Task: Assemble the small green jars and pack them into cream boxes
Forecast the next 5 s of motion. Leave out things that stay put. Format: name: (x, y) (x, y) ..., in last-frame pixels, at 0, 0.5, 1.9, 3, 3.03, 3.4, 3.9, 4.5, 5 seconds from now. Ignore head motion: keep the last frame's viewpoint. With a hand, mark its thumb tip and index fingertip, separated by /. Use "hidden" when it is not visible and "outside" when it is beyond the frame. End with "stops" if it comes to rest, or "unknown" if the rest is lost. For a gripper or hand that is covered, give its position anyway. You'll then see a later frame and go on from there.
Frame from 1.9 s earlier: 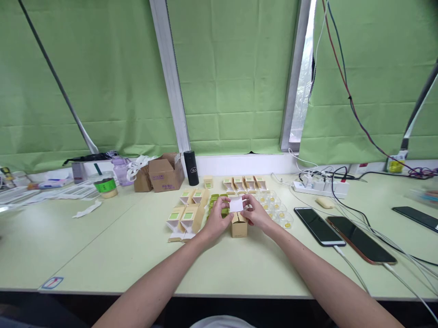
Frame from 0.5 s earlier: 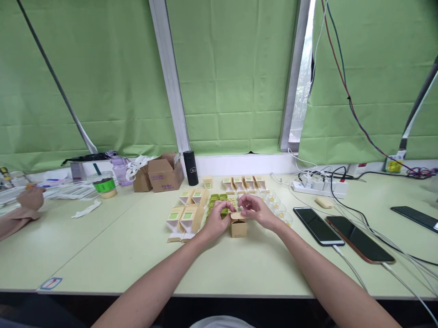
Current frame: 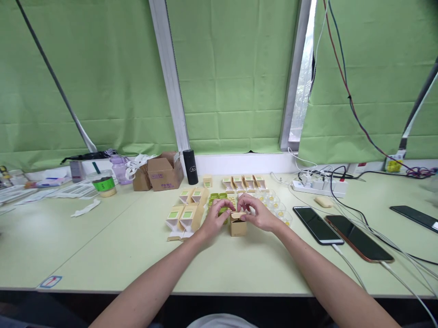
left hand: (231, 210)/(234, 211) (236, 213)/(236, 212) (235, 215)/(235, 212) (233, 214)/(235, 211) (233, 213)/(234, 210) (230, 210)/(233, 208) (227, 211)/(231, 210) (239, 223)/(243, 210) (239, 226)/(245, 216)
right hand: (242, 219)/(240, 213) (242, 222)/(242, 217) (240, 213)/(242, 214) (246, 224)/(240, 206) (247, 224)/(240, 206) (246, 221)/(239, 202) (250, 221)/(238, 200) (257, 204)/(248, 195) (255, 204)/(246, 193)

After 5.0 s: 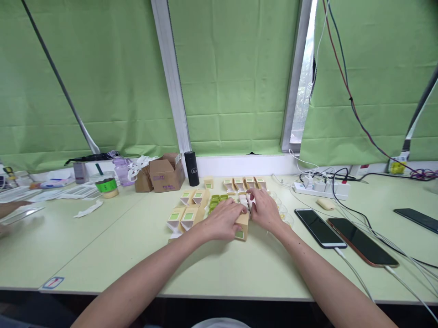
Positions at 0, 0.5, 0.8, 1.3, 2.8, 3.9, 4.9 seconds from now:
cream cardboard box: (242, 227) (212, 176) (209, 176) (209, 180) stops
small green jar shell: (216, 198) (216, 198) (216, 198) (216, 198) (216, 198) (214, 200) (234, 205)
left hand: (241, 228)/(246, 218) (212, 178)/(213, 170) (209, 180)/(211, 173) (208, 182)/(210, 176) (213, 184)/(210, 181) (217, 198)/(222, 196) (222, 212)/(232, 197)
right hand: (257, 206)/(247, 195) (254, 207)/(245, 195) (253, 207)/(243, 195) (252, 207)/(243, 196) (247, 208)/(239, 198) (233, 225)/(228, 219) (240, 211)/(238, 200)

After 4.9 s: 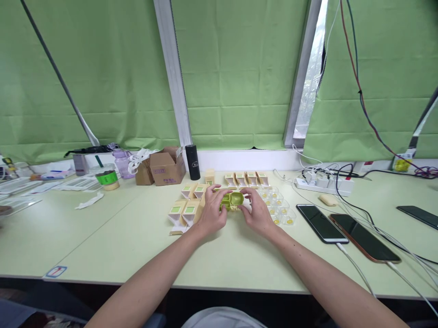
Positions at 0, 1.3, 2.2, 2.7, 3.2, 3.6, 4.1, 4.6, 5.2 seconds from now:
small green jar shell: (236, 199) (235, 195) (236, 195) (235, 200) (227, 194) (228, 193) (228, 193) (231, 196) (234, 198)
left hand: (223, 206)/(234, 191) (230, 199)/(231, 191) (228, 198)/(231, 192) (228, 205)/(239, 192) (228, 201)/(227, 188) (230, 201)/(226, 187) (233, 200)/(225, 188) (233, 203)/(227, 191) (235, 205)/(230, 193)
right hand: (241, 205)/(240, 194) (241, 203)/(243, 190) (240, 203)/(239, 191) (238, 204)/(237, 195) (243, 209)/(236, 210) (245, 218)/(236, 216) (243, 211)/(237, 211) (244, 197)/(240, 196) (247, 191)/(247, 195)

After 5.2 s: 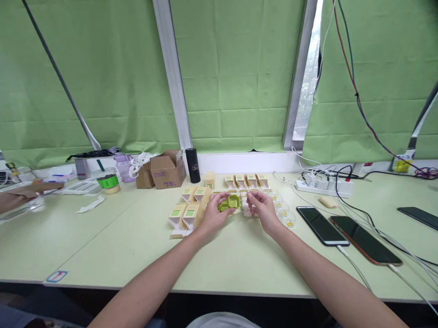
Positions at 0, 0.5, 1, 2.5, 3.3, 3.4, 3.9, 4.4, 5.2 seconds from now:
small cream plastic insert: (246, 197) (241, 201) (238, 204) (237, 208) hidden hidden hidden hidden hidden
left hand: (235, 208)/(230, 196) (236, 210)/(231, 196) (235, 212)/(234, 198) (237, 215)/(237, 202) (236, 210)/(234, 196) (237, 210)/(235, 197) (230, 203)/(230, 203) (231, 203)/(230, 206) (230, 202)/(229, 207)
right hand: (247, 194)/(247, 197) (241, 203)/(242, 199) (241, 205)/(235, 203) (241, 208)/(239, 212) (240, 210)/(236, 194) stops

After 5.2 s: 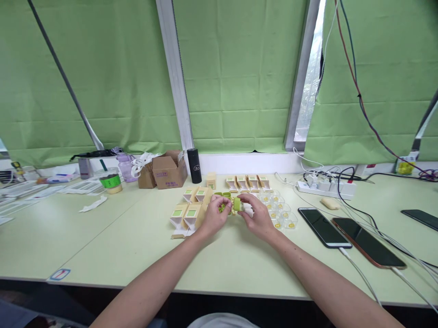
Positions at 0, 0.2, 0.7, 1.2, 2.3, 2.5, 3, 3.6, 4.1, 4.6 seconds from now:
left hand: (232, 203)/(231, 207) (231, 203)/(231, 207) (229, 202)/(229, 207) (228, 204)/(230, 196) (235, 209)/(236, 197) (235, 208)/(236, 197) (235, 208)/(235, 196) (230, 209)/(233, 193) (234, 210)/(241, 198) (231, 205)/(230, 193)
right hand: (241, 211)/(237, 198) (241, 211)/(238, 198) (242, 210)/(238, 197) (243, 209)/(238, 195) (241, 209)/(232, 204) (241, 210)/(233, 206) (241, 209)/(233, 206) (246, 197)/(246, 202) (242, 200)/(244, 207) (254, 197)/(255, 199)

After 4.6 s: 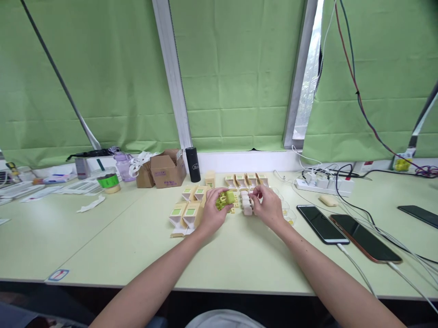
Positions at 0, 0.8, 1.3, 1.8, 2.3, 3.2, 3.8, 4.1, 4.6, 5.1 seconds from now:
white inner jar cup: (247, 211) (246, 210) (244, 200) (243, 196) (245, 198) (241, 200) (240, 201) (240, 201) (239, 202) (240, 198)
left hand: (230, 204)/(228, 191) (230, 204)/(223, 191) (230, 204)/(222, 190) (232, 206)/(225, 192) (232, 206)/(226, 193) (233, 209)/(231, 196) (237, 211)/(232, 196) (237, 211)/(233, 197) (238, 211)/(234, 198) (235, 205)/(233, 191)
right hand: (253, 195)/(254, 197) (250, 213)/(247, 209) (242, 199)/(244, 199) (245, 197)/(245, 195) (242, 202)/(244, 195) (239, 201)/(239, 199) (240, 199)/(238, 201) (240, 198)/(238, 203) (238, 200)/(235, 196) (241, 198)/(240, 196)

